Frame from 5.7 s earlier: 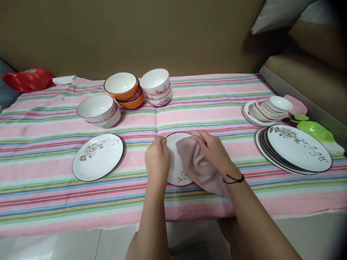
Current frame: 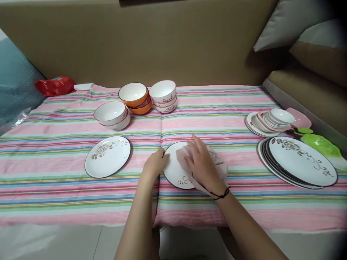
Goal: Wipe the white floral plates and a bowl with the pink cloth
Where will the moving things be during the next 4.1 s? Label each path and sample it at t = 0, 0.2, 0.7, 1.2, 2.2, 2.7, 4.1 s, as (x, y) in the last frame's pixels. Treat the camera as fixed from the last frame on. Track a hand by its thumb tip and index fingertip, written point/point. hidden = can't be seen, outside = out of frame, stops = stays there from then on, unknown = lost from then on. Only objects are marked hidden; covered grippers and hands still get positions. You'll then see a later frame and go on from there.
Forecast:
left hand: (167, 154)/(167, 157) (171, 150)/(168, 158) (164, 155)/(168, 156) (165, 155)/(168, 157) (165, 155)/(168, 155) (166, 155)/(169, 155) (172, 141)/(176, 138)
right hand: (188, 155)/(186, 144) (184, 159)/(182, 165) (182, 161)/(174, 163) (177, 166)/(168, 159) (179, 165)/(177, 150) (187, 160)/(180, 157) (202, 140)/(209, 153)

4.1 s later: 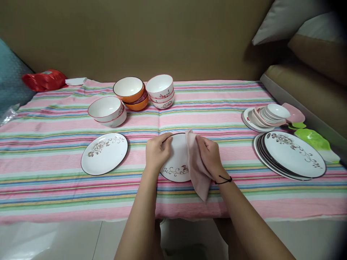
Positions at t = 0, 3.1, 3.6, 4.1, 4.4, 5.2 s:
pink cloth: (198, 165) (197, 170) (194, 168) (195, 169) (195, 169) (207, 137)
white floral plate with dark rim: (181, 157) (184, 159) (183, 158) (184, 158) (184, 158) (195, 161)
right hand: (199, 136)/(206, 149) (197, 144)/(199, 153) (196, 142)/(198, 152) unknown

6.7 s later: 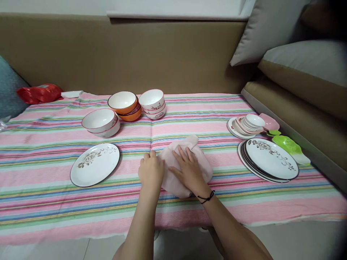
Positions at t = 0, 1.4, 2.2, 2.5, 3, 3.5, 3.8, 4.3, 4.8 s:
pink cloth: (187, 166) (192, 162) (188, 162) (192, 161) (195, 159) (194, 158) (195, 159) (195, 157) (190, 160)
left hand: (161, 159)/(157, 155) (154, 162)/(156, 159) (164, 164)/(163, 159) (163, 164)/(164, 159) (169, 167)/(163, 171) (167, 151)/(165, 158) (175, 159)/(167, 168) (173, 154)/(173, 156) (173, 156)/(171, 161)
right hand: (171, 166)/(174, 151) (185, 160)/(190, 146) (192, 156)/(189, 147) (173, 168)/(168, 158) (175, 165)/(173, 152) (177, 160)/(175, 151) (177, 160)/(175, 154) (179, 157)/(175, 150) (180, 153)/(176, 149)

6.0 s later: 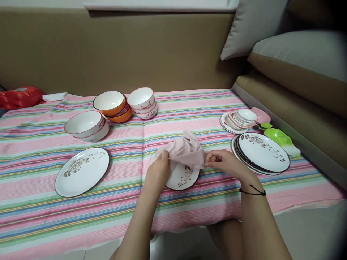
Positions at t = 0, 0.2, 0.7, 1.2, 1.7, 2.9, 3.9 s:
pink cloth: (182, 152) (183, 151) (179, 148) (179, 150) (181, 161) (190, 166) (197, 162)
white floral plate with dark rim: (179, 168) (179, 168) (179, 168) (179, 168) (179, 168) (180, 168) (184, 161)
left hand: (166, 161)/(169, 160) (169, 163)/(173, 166) (166, 163)/(169, 165) (160, 154)/(162, 159) (179, 173)/(182, 175) (159, 159)/(160, 172) (174, 155)/(178, 145)
right hand: (205, 163)/(208, 165) (198, 168)/(193, 164) (196, 159)/(196, 162) (192, 159)/(195, 157) (212, 151)/(209, 150) (167, 167)/(168, 152) (172, 148)/(179, 128)

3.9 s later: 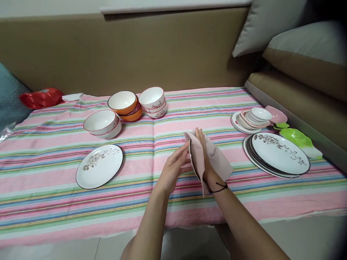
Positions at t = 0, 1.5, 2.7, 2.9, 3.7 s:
pink cloth: (209, 160) (197, 166) (197, 159) (193, 158) (196, 166)
white floral plate with dark rim: (195, 159) (183, 175) (180, 157) (172, 154) (182, 186)
left hand: (187, 152)/(190, 143) (179, 152)/(183, 151) (156, 143)/(163, 147) (147, 145)/(155, 146) (182, 156)/(184, 162)
right hand: (183, 145)/(190, 126) (183, 151)/(182, 151) (197, 144)/(203, 156) (190, 149)/(201, 159) (181, 160)/(190, 165)

